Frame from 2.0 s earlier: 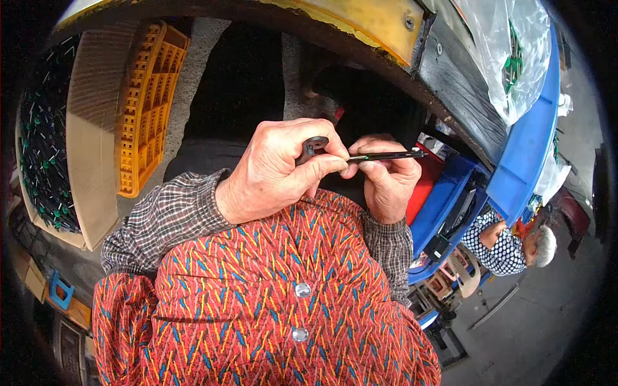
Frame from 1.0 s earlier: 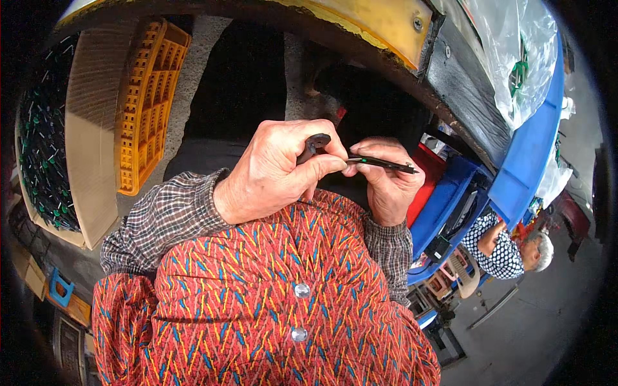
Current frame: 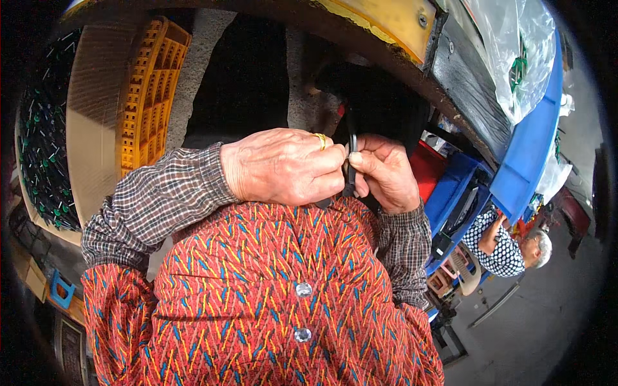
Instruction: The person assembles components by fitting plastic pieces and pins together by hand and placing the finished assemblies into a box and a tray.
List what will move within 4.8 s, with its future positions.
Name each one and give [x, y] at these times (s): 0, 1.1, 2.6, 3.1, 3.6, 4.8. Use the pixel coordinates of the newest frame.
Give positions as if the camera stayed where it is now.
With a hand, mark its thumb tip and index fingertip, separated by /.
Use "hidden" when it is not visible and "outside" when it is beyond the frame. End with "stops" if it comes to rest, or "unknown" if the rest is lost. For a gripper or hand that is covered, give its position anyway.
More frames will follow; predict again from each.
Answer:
black plastic arm with round end: [351, 154] [380, 152] [381, 148] [370, 148] [362, 161] [354, 139]
black plastic arm with round end: [324, 201] [315, 147] [340, 154] [341, 201] [336, 174] [300, 134]
metal pin with green gear: hidden [357, 154] [363, 152] [360, 156] [357, 152] [345, 145]
left hand: [315, 182]/[326, 171] [342, 157]/[343, 156] [353, 157]/[354, 150] [333, 178]/[344, 166] [334, 167]/[348, 160] [332, 148]/[336, 146]
right hand: [353, 157]/[344, 154] [379, 158]/[380, 142] [375, 154]/[373, 143] [369, 155]/[360, 153] [370, 149]/[357, 148] [352, 153]/[354, 147]

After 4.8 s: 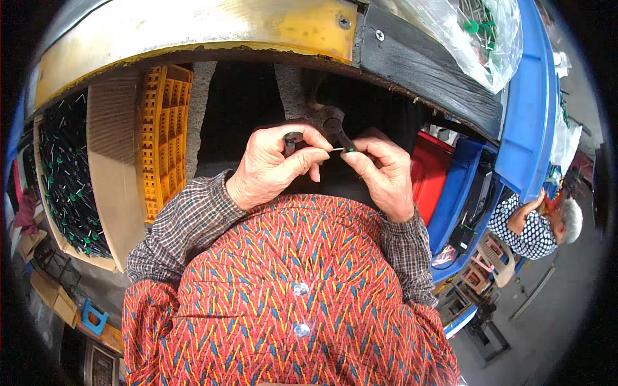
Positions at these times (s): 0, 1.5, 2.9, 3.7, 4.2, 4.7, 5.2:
black plastic arm with round end: [346, 144] [338, 131] [336, 111] [332, 117] [332, 115] [327, 116] [326, 116]
black plastic arm with round end: [291, 148] [286, 152] [298, 161] [296, 165] stops
metal pin with green gear: [333, 150] [315, 144] [319, 137] [314, 142] [314, 139] [309, 141] [308, 140]
left hand: [321, 155]/[326, 152] [305, 131]/[324, 121] [308, 112]/[324, 79] [298, 104]/[319, 88] [301, 102]/[319, 84] [287, 93]/[315, 88] [284, 89]/[315, 91]
right hand: [345, 157]/[348, 151] [340, 139]/[338, 151] [311, 165]/[348, 110] [304, 171]/[336, 117] [304, 166]/[336, 110] [300, 170]/[331, 113] [297, 174]/[330, 126]

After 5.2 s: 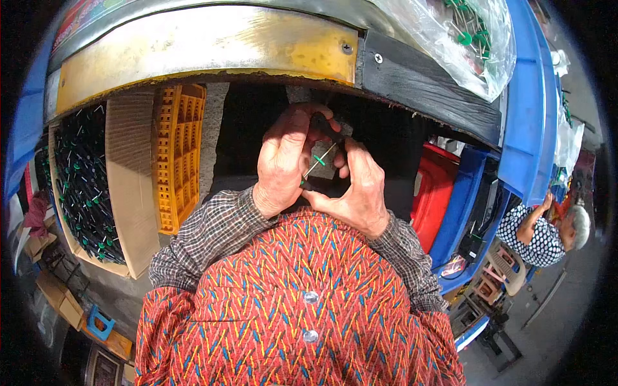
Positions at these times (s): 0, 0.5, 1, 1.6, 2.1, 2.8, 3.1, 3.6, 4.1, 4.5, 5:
black plastic arm with round end: [335, 137] [333, 138] [332, 140] [329, 141] [327, 145] [324, 148] [326, 145] [324, 145] [317, 151] [315, 155] [322, 148]
black plastic arm with round end: [305, 184] [305, 185] [305, 185] [303, 185] [303, 185] [302, 183] [302, 180] [305, 182] [292, 185] [291, 188] [297, 177]
metal pin with green gear: [319, 160] [318, 161] [317, 161] [314, 162] [313, 165] [310, 165] [311, 162] [311, 164] [304, 169] [301, 173] [309, 163]
left hand: [295, 113]/[324, 114] [293, 112]/[321, 115] [290, 113]/[318, 117] [287, 113]/[317, 118] [286, 116]/[313, 123] [284, 116]/[311, 124] [281, 117]/[312, 121] [248, 121]/[316, 118] [253, 116]/[302, 130] [255, 116]/[295, 138] [249, 111]/[309, 119]
right hand: [309, 192]/[339, 146] [308, 192]/[336, 145] [307, 192]/[335, 140] [306, 190]/[334, 137] [304, 191]/[331, 143] [303, 189]/[327, 148] [305, 186]/[326, 142] [309, 185]/[326, 140] [300, 192]/[319, 156] [297, 195]/[318, 164] [304, 183]/[321, 158]

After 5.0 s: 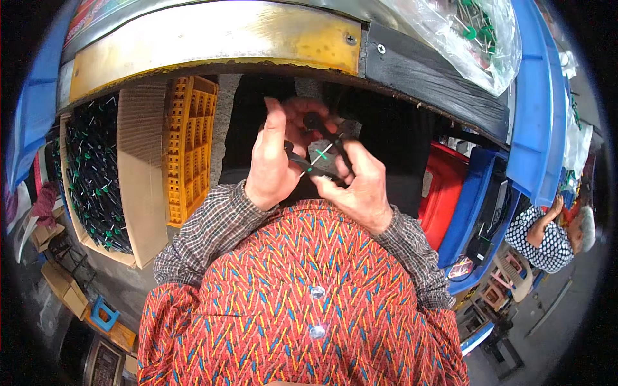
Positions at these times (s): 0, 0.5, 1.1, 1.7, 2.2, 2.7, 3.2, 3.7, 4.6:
black plastic arm with round end: [335, 141] [352, 136] [351, 148] [365, 175] [354, 158] [373, 178] [372, 177] [360, 164] [367, 162]
black plastic arm with round end: [310, 169] [321, 151] [311, 142] [331, 158] [320, 147] [340, 161] [336, 162] [321, 156] [319, 151]
metal pin with green gear: [322, 155] [332, 143] [334, 150] [344, 174] [332, 158] [347, 174] [348, 174] [339, 166] [339, 163]
left hand: [264, 101]/[323, 112] [330, 152]/[331, 139] [326, 150]/[330, 142] [346, 174]/[347, 167] [336, 157]/[333, 153] [349, 174]/[349, 170] [348, 173]/[350, 169] [340, 162]/[340, 157] [337, 159]/[338, 153]
right hand: [316, 177]/[334, 152] [326, 167]/[345, 141] [344, 166]/[345, 155] [349, 143]/[374, 109] [342, 200]/[362, 121] [351, 142]/[387, 105] [365, 132]/[367, 123] [357, 168]/[359, 157] [350, 156]/[375, 135]

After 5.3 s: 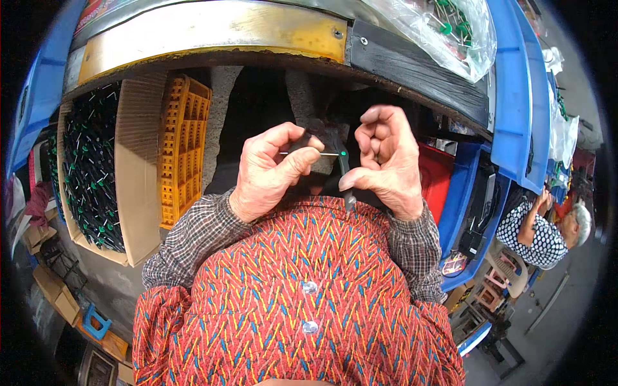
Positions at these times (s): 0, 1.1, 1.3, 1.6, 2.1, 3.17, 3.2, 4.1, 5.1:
black plastic arm with round end: [344, 154] [348, 156] [357, 175] [354, 174] [353, 151] [353, 152] [352, 153] [361, 155] [365, 159]
black plastic arm with round end: [299, 144] [300, 139] [308, 156] [308, 157] [299, 144] [319, 146] stops
metal pin with green gear: [317, 153] [318, 152] [326, 170] [326, 172] [320, 152] [330, 153] [330, 153] [330, 162] [333, 160]
left hand: [318, 154]/[318, 147] [314, 153]/[315, 147] [323, 167]/[323, 161] [322, 169]/[323, 164] [313, 152]/[315, 141] [317, 158]/[314, 145] [316, 157]/[314, 145] [319, 161]/[314, 149] [320, 163]/[316, 150]
right hand: [333, 181]/[361, 121] [329, 191]/[356, 136] [343, 146]/[366, 122] [349, 148]/[347, 137] [344, 156]/[341, 161] [324, 165]/[326, 149] [324, 164]/[326, 150] [327, 167]/[329, 151] [332, 170]/[334, 142]

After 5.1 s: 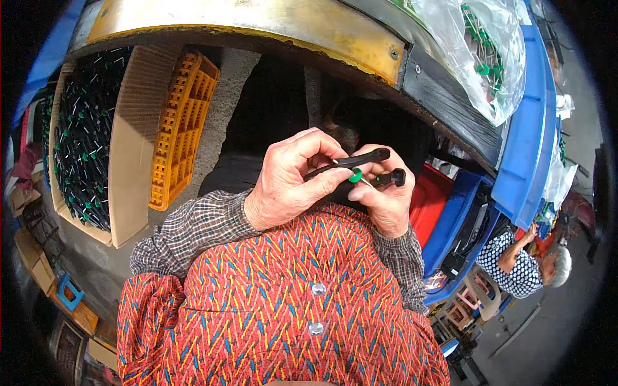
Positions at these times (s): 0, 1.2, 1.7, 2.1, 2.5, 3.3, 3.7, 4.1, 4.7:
black plastic arm with round end: [386, 179] [402, 171] [401, 164] [403, 164] [402, 165] [399, 162] [399, 165] [402, 177] [386, 164]
black plastic arm with round end: [345, 163] [348, 164] [350, 163] [351, 159] [351, 161] [348, 159] [343, 161] [340, 171] outside
metal pin with green gear: [355, 176] [365, 166] [363, 162] [365, 159] [365, 159] [363, 160] [363, 161] [354, 170] outside
left hand: [343, 176]/[340, 163] [348, 173]/[338, 159] [346, 171]/[338, 157] [346, 167]/[339, 155] [345, 169]/[338, 158] [342, 168]/[337, 157] [342, 169]/[338, 151] [335, 176]/[336, 166] outside
right hand: [352, 185]/[359, 157] [377, 166]/[373, 164] [375, 162]/[371, 161] [376, 162]/[376, 155] [377, 162]/[376, 155] [377, 158]/[375, 160] [381, 156]/[376, 164] [377, 161]/[369, 176] [360, 159]/[357, 150]

